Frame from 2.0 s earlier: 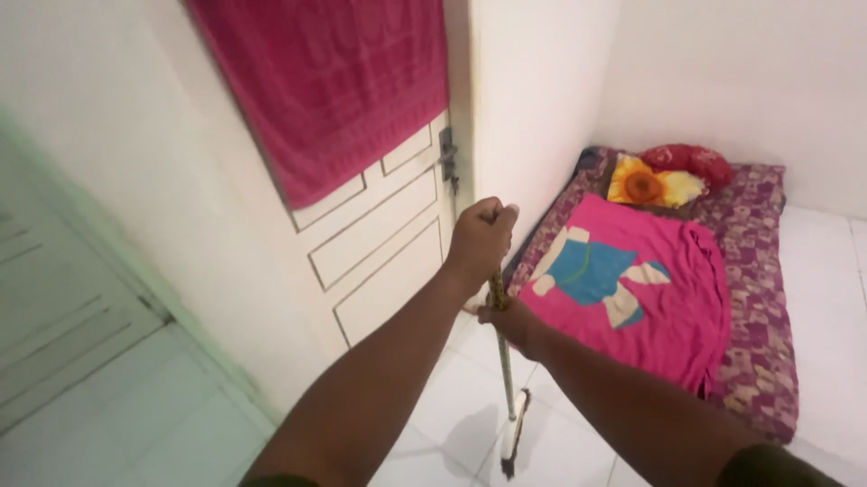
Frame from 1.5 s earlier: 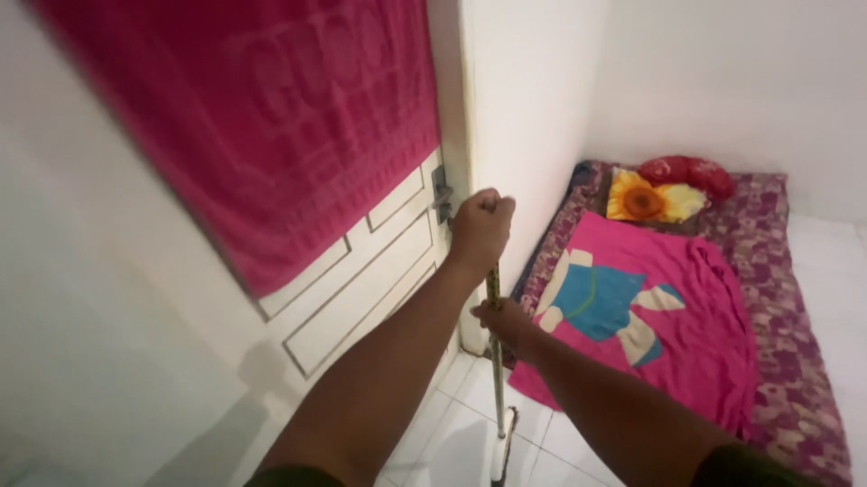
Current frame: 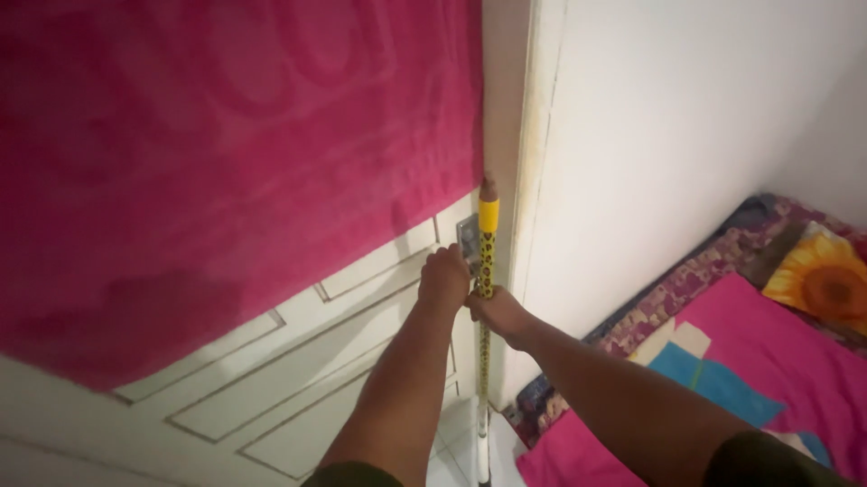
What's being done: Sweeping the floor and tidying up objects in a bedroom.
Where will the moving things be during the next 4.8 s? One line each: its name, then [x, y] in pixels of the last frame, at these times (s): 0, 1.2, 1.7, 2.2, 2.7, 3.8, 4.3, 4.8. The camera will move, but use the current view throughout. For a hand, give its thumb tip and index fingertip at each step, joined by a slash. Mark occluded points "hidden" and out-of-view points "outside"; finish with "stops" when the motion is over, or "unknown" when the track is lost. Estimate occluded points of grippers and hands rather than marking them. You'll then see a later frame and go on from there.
broom with yellow leopard-print handle: [485, 329] [459, 269] [434, 235] [408, 203] [372, 166] [356, 118] [357, 100] [334, 86]
white paneled door draped with a pink towel: [271, 277] [320, 246] [273, 231] [244, 197] [204, 158] [204, 158] hidden hidden
left hand: [462, 261]/[455, 258] [450, 256]/[452, 243] [381, 213]/[380, 215] [366, 202]/[363, 201] [366, 81]/[361, 98] [349, 24]/[354, 38] [363, 23]/[362, 36] [344, 9]/[342, 22]
right hand: [465, 296]/[470, 313] [444, 254]/[442, 261] [418, 217]/[423, 229] [395, 185]/[400, 198] [367, 167]/[374, 175] [343, 105]/[346, 118] [344, 92]/[340, 97] [327, 87]/[324, 91]

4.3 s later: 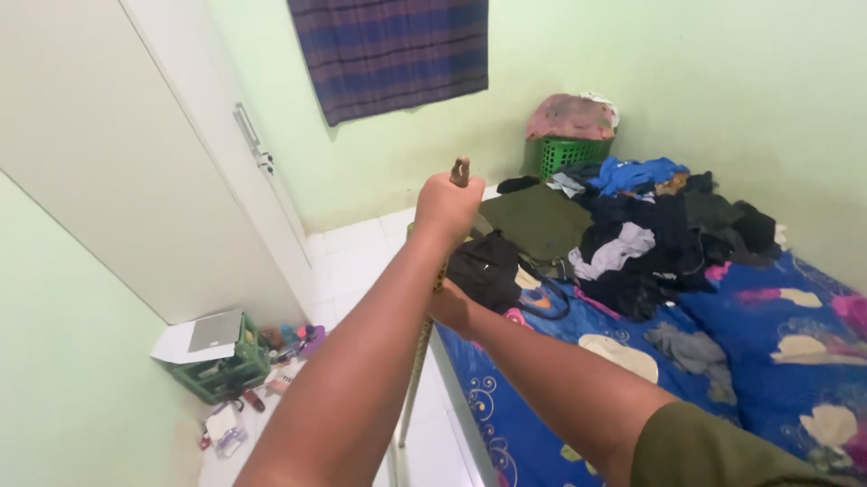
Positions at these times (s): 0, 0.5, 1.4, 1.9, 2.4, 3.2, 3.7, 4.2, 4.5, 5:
broom with yellow leopard-print handle: [427, 327] [392, 256] [344, 182] [372, 144] [393, 116] [446, 106] [476, 93] [501, 95] [513, 85] [539, 92]
left hand: [475, 180]/[467, 201] [440, 128]/[431, 150] [358, 96]/[355, 111] [390, 70]/[386, 83] [409, 55]/[407, 64] [463, 59]/[461, 65] [501, 43]/[503, 52] [532, 43]/[535, 54] [549, 31]/[549, 43] [577, 51]/[579, 58]
right hand: [406, 292]/[398, 289] [383, 239]/[377, 238] [337, 177]/[338, 182] [366, 144]/[369, 151] [391, 115]/[395, 119] [455, 104]/[455, 112] [485, 87]/[487, 96] [516, 84]/[526, 87] [529, 72]/[540, 71] [546, 78]/[555, 77]

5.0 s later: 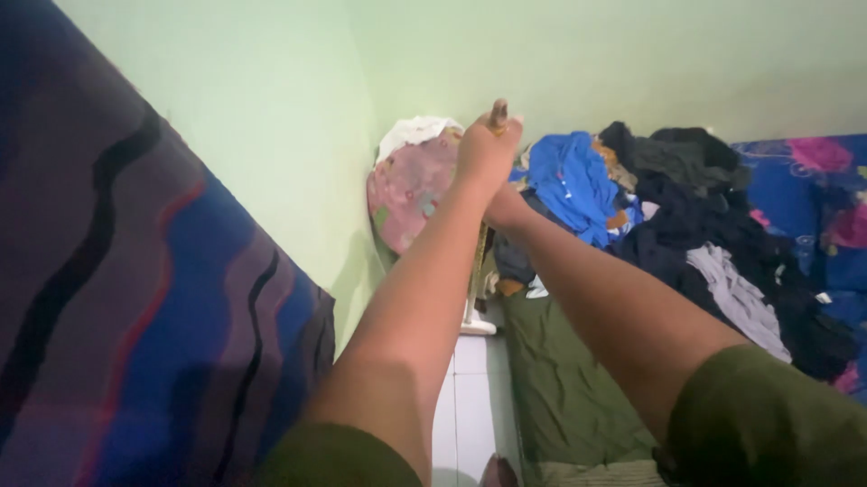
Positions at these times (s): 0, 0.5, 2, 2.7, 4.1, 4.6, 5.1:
broom with yellow leopard-print handle: [482, 237] [507, 208] [501, 239] [499, 234] [492, 263] [528, 267] [603, 248]
black garment with red patch: [415, 303] [415, 303] [426, 307] [418, 314] [470, 255] [568, 217] [657, 215]
left hand: [513, 119]/[503, 124] [512, 222]/[486, 223] [442, 309]/[435, 298] [433, 332]/[422, 332] [493, 199]/[483, 184] [597, 166]/[568, 176] [691, 156]/[706, 110]
right hand: [453, 199]/[454, 181] [485, 233]/[480, 236] [477, 266]/[477, 275] [474, 263]/[474, 273] [479, 225]/[481, 236] [500, 251]/[497, 257] [542, 267]/[543, 239]

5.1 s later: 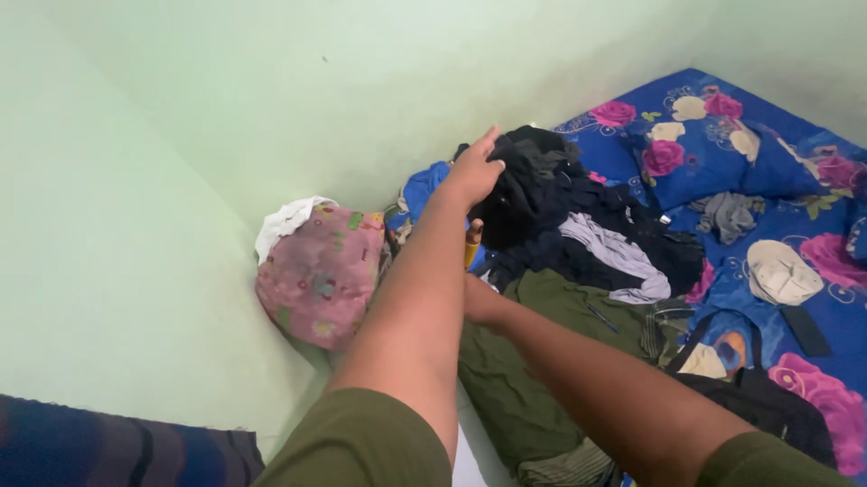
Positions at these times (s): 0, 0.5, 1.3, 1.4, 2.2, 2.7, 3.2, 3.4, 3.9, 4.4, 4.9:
broom with yellow leopard-print handle: [469, 264] [452, 284] [373, 313] [379, 325] [321, 332] [342, 369] [344, 370] [387, 406] [387, 422] [410, 417] [384, 428]
black garment with red patch: [507, 214] [521, 277] stops
left hand: [501, 164]/[495, 126] [472, 166]/[486, 195] [361, 232]/[362, 246] [366, 241]/[366, 250] [270, 211]/[280, 230] [310, 311]/[312, 325] [299, 243]/[312, 256] [361, 303]/[363, 314] [353, 304]/[356, 308] [417, 362]/[414, 372] [329, 278]/[337, 282]
right hand: [426, 303]/[420, 277] [435, 282]/[427, 283] [340, 296]/[332, 286] [348, 304]/[340, 295] [265, 301]/[258, 288] [317, 379]/[307, 368] [304, 358]/[296, 345] [345, 389]/[328, 366] [346, 404]/[339, 384] [393, 395]/[393, 360] [325, 392]/[327, 366]

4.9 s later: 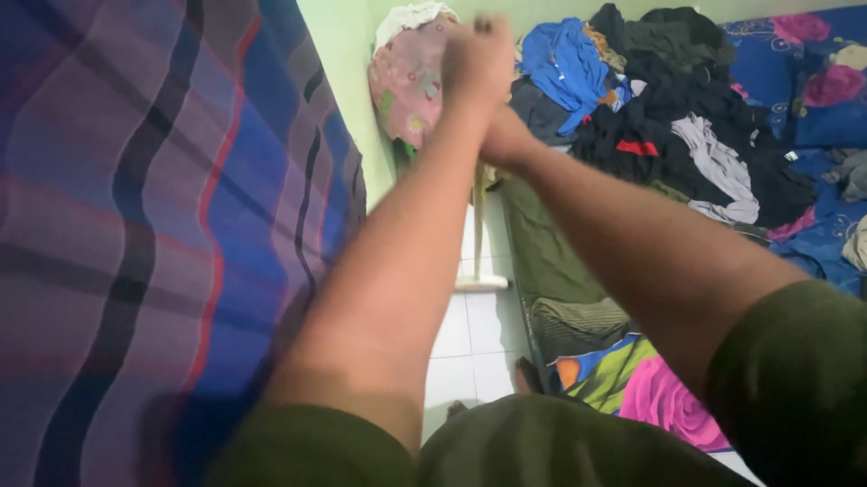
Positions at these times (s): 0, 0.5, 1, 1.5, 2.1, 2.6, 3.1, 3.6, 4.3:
broom with yellow leopard-print handle: [480, 183] [449, 224] [415, 205] [431, 153] [419, 171] [420, 144] [425, 211] [431, 173] [425, 290]
left hand: [495, 13]/[492, 32] [463, 141]/[453, 158] [409, 69]/[401, 71] [430, 57]/[414, 76] [416, 105]/[416, 128] [411, 64]/[407, 94] [402, 113]/[407, 138] [420, 101]/[419, 124] [400, 196]/[403, 220]
right hand: [446, 132]/[450, 117] [410, 202]/[410, 172] [391, 207]/[379, 198] [396, 140]/[388, 122] [401, 197]/[393, 184] [390, 160]/[382, 156] [397, 222]/[383, 216] [400, 178]/[388, 171] [396, 292]/[373, 284]

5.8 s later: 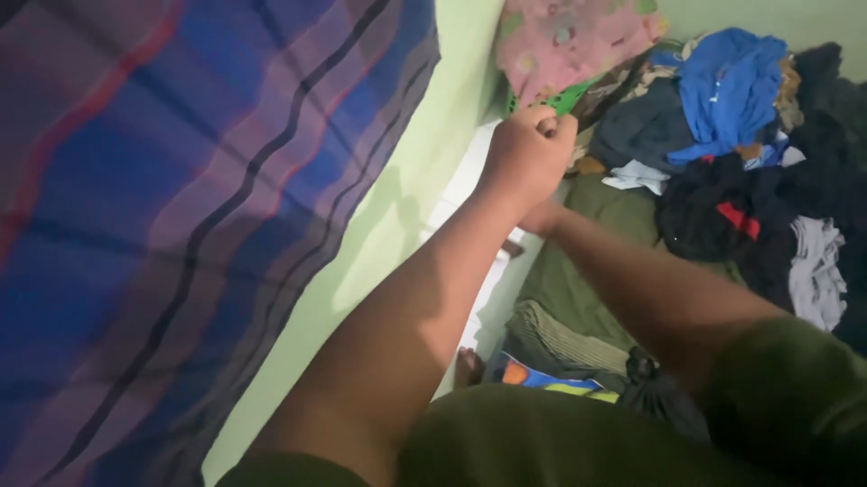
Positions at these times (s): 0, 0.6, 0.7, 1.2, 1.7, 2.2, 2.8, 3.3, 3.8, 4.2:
broom with yellow leopard-print handle: [519, 203] [555, 161] [561, 171] [508, 243] [498, 266] [443, 318] [484, 295] [513, 299] [482, 297] [499, 281]
left hand: [566, 118]/[544, 142] [638, 53]/[607, 76] [619, 105]/[592, 119] [583, 133]/[567, 156] [534, 235]/[517, 239] [491, 236]/[479, 251] [522, 283]/[502, 285] [566, 280]/[546, 289] [542, 202]/[524, 235] [589, 209]/[531, 244]
right hand: [490, 211]/[480, 199] [549, 123]/[543, 134] [591, 107]/[582, 118] [492, 230]/[481, 223] [485, 225]/[477, 208] [427, 292]/[428, 277] [516, 219]/[502, 229] [501, 241]/[507, 241] [459, 280]/[463, 272] [461, 254]/[454, 245]

